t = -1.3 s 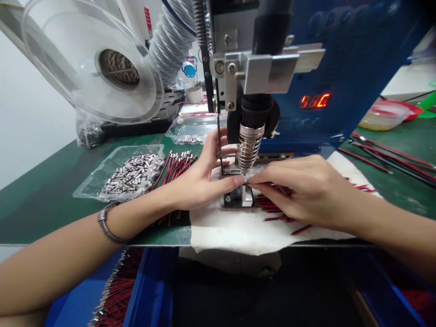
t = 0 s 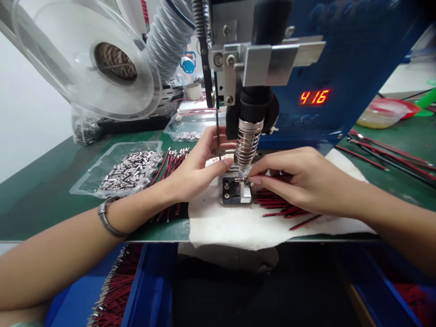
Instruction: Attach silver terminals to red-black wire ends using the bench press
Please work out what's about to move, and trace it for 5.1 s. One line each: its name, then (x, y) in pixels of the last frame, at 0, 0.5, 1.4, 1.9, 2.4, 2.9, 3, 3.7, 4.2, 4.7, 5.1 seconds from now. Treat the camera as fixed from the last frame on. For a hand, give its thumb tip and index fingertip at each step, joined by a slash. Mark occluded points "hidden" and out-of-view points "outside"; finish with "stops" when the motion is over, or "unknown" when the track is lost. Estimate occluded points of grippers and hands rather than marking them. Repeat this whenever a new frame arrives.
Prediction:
left hand: (237, 165)/(237, 135) (236, 167)/(240, 135) (238, 167)/(239, 137) (237, 168)/(238, 135) (233, 168)/(237, 137) (233, 169)/(239, 135) (233, 169)/(239, 136) (236, 169)/(239, 134) (236, 172)/(240, 135) stops

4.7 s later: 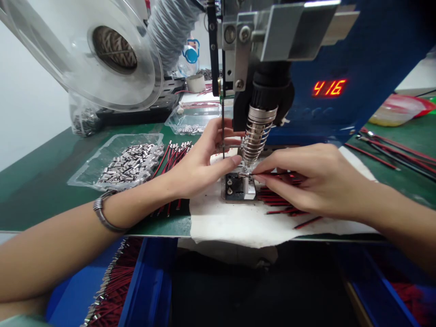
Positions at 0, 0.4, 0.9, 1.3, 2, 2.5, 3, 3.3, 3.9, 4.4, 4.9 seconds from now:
right hand: (262, 177)/(252, 181) (265, 178)/(254, 183) (267, 180)/(257, 185) (266, 179)/(256, 182) (262, 178)/(265, 180) (259, 179)/(264, 181) (258, 182)/(269, 186) (258, 184)/(290, 199) (257, 189)/(283, 204) (257, 186)/(278, 198) (255, 185)/(268, 193)

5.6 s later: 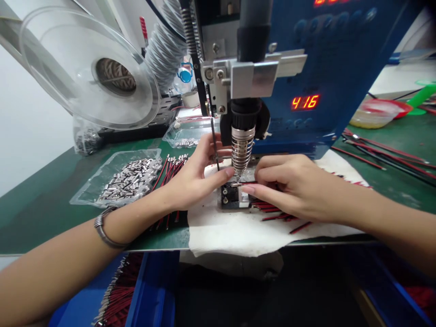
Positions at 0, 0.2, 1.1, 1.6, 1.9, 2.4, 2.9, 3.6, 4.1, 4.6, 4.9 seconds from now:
red-black wire with silver terminal: (247, 183) (247, 183) (245, 184) (252, 195) (293, 231) (298, 244) (291, 250) (272, 244) (267, 242) (272, 231) (276, 230)
left hand: (235, 173)/(233, 142) (234, 174)/(232, 142) (222, 143)/(229, 144) (219, 139)/(228, 144) (223, 140)/(222, 152) (223, 146)/(213, 136) (291, 249)/(287, 257) (293, 245)/(276, 244) (283, 243)/(275, 241) (285, 246)/(282, 256) (289, 250)/(287, 255)
right hand: (244, 190)/(257, 200) (244, 191)/(260, 200) (246, 192)/(266, 203) (270, 211)/(279, 218) (316, 260)/(296, 245) (312, 276)/(282, 261) (301, 272)/(287, 270) (282, 256)/(285, 276) (278, 266)/(275, 267) (273, 255)/(300, 220) (273, 250)/(298, 218)

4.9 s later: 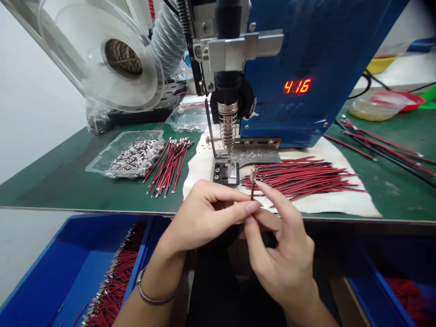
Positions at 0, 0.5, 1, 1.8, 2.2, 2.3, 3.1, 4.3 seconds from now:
red-black wire with silver terminal: (252, 198) (251, 199) (251, 197) (251, 196) (251, 195) (251, 195) (251, 195) (247, 206)
left hand: (261, 214)/(259, 219) (260, 216)/(261, 220) (262, 214)/(259, 220) (264, 216)/(268, 218) (267, 215)/(274, 206) (267, 215)/(274, 207) (263, 217)/(276, 207) (248, 186)/(226, 231)
right hand: (249, 216)/(265, 182) (249, 218)/(262, 181) (249, 219)/(261, 181) (251, 219)/(263, 182) (251, 219)/(263, 181) (250, 219)/(262, 183) (249, 220)/(262, 183) (248, 222)/(252, 187)

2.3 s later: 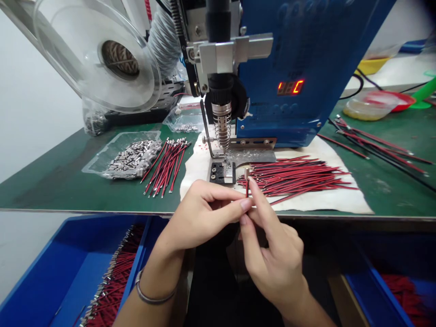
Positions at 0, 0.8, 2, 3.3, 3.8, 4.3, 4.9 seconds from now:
red-black wire with silver terminal: (247, 194) (247, 194) (243, 205) (243, 206) (172, 186) (175, 171) (175, 171)
left hand: (261, 213)/(268, 205) (258, 216)/(270, 205) (242, 184)/(221, 229) (254, 195)/(236, 227) (180, 157)/(166, 176) (156, 134)/(141, 149) (143, 147)/(136, 149)
right hand: (245, 217)/(255, 181) (245, 218)/(255, 182) (244, 221)/(246, 186) (243, 221)/(244, 184) (292, 220)/(288, 208) (291, 202)/(281, 200) (287, 203)/(274, 200)

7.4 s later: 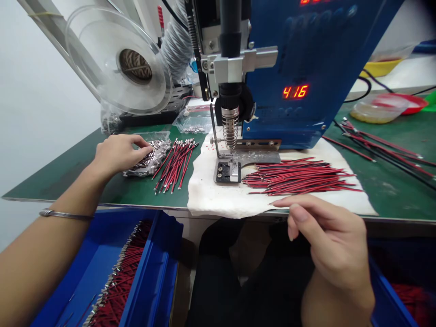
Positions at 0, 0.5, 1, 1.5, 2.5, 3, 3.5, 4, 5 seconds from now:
small silver terminal: hidden hidden (146, 141) (212, 159) (219, 163) (216, 161) (219, 165) stops
left hand: (151, 148)/(145, 150) (151, 149)/(144, 151) (146, 141)/(140, 143) (209, 154)/(206, 155) (219, 164)/(219, 166) (218, 162)/(213, 166) stops
right hand: (288, 206)/(275, 207) (286, 207)/(274, 206) (287, 207)/(276, 207) (275, 204)/(270, 205) (262, 190)/(266, 194) (258, 168)/(258, 171) (257, 159)/(251, 162) (253, 149)/(244, 153) (293, 188)/(297, 178)

